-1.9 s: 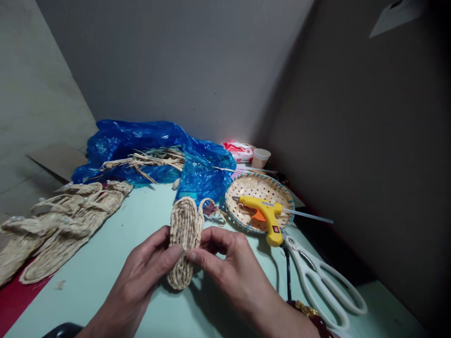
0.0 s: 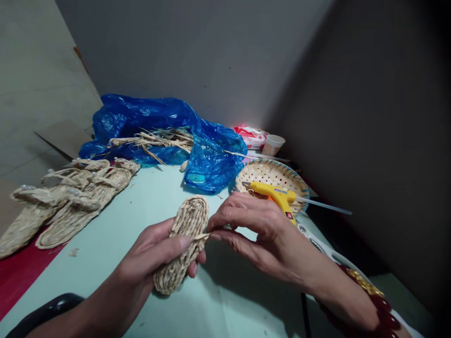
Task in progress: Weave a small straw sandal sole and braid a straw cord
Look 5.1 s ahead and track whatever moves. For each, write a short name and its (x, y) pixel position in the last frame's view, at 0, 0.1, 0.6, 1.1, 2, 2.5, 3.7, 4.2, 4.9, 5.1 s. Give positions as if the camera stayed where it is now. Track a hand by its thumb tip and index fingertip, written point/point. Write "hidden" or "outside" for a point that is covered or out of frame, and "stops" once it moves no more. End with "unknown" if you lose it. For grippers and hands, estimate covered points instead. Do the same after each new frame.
small woven straw sole with braided cord: (181, 244) (181, 246) (183, 248) (185, 251) (193, 260) (198, 259) (208, 281) (199, 271) (203, 221) (197, 234)
left hand: (196, 231)/(203, 238) (195, 228)/(201, 232) (202, 231)/(205, 231) (207, 236)/(209, 235) (212, 244)/(208, 263) (211, 246)/(210, 264) (218, 256)/(217, 261) (209, 229)/(209, 218) (179, 227)/(176, 236) (166, 214)/(167, 198)
right hand: (213, 236)/(207, 237) (214, 235)/(208, 238) (220, 241)/(209, 251) (215, 235)/(216, 249) (233, 230)/(225, 228) (232, 223)/(219, 215) (231, 240)/(210, 244) (237, 215)/(228, 225) (232, 224)/(229, 229) (225, 233)/(222, 234)

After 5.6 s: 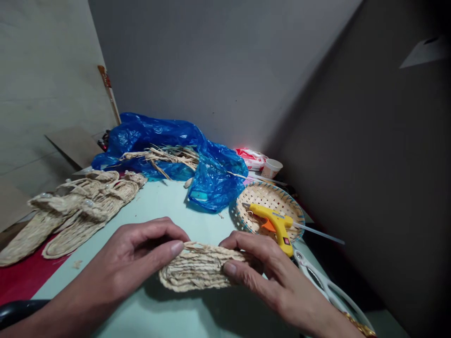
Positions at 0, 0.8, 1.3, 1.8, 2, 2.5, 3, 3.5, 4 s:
small woven straw sole with braided cord: (202, 268) (210, 271) (222, 268) (233, 260) (233, 262) (231, 267) (233, 273) (215, 248) (204, 227)
pink binder clip: hidden (160, 275) (174, 280) (181, 283) hidden hidden hidden hidden hidden
left hand: (188, 244)/(189, 251) (197, 235)/(193, 252) (207, 233)/(201, 242) (210, 230)/(201, 244) (207, 227)/(194, 249) (217, 247)/(196, 263) (216, 245)/(207, 261) (196, 250)/(183, 259) (190, 223)/(177, 253)
right hand: (220, 263)/(219, 269) (232, 244)/(225, 239) (240, 235)/(232, 228) (245, 223)/(240, 213) (249, 225)/(240, 214) (245, 227)/(237, 214) (237, 230)/(229, 220) (206, 221)/(196, 211) (193, 210)/(179, 206)

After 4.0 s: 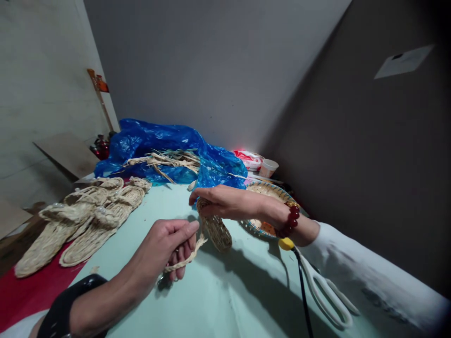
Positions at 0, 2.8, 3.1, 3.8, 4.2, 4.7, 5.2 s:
small woven straw sole with braided cord: (215, 226) hidden (218, 276) (218, 282) (216, 279) (212, 286) (215, 291)
right hand: (203, 211)/(189, 208) (241, 242)/(236, 239) (232, 260)/(226, 269) (229, 254)/(226, 260) (224, 257)/(220, 263) (225, 263)/(219, 276) (221, 260)/(218, 271)

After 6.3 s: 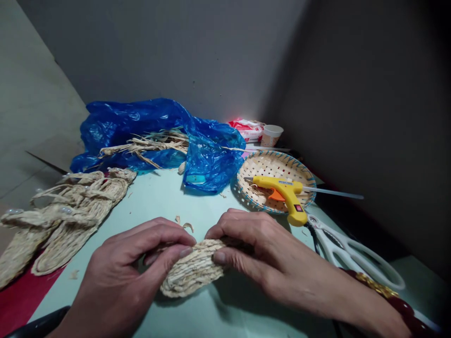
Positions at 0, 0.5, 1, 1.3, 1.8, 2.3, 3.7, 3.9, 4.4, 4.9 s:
small woven straw sole with braided cord: (197, 267) (200, 264) (190, 259) (191, 259) (200, 253) (198, 258) (191, 259) (190, 264) (188, 273) (196, 265)
left hand: (191, 244)/(196, 249) (190, 256)/(190, 246) (182, 243)/(183, 252) (181, 239)/(186, 239) (180, 249)/(190, 241) (169, 244)/(173, 245) (173, 237)/(178, 235) (171, 242)/(177, 238) (170, 243)/(167, 242) unknown
right hand: (218, 253)/(206, 255) (219, 247)/(208, 252) (217, 253)/(202, 243) (216, 252)/(199, 243) (216, 242)/(206, 232) (214, 258)/(211, 227) (211, 256)/(198, 236) (211, 262)/(194, 240) (213, 265)/(194, 248) (217, 255)/(198, 249)

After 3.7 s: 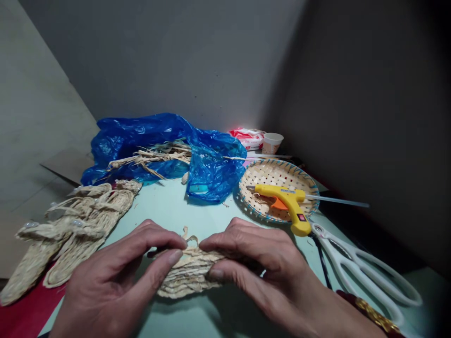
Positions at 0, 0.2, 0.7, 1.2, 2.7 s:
small woven straw sole with braided cord: (195, 272) (194, 278) (192, 286) (200, 279) (204, 273)
left hand: (178, 250)/(182, 248) (176, 255)/(181, 250) (175, 256)/(172, 255) unknown
right hand: (214, 269)/(201, 249) (214, 275)/(198, 253) (216, 279)/(197, 262) (220, 268)/(202, 262) (215, 256)/(199, 238)

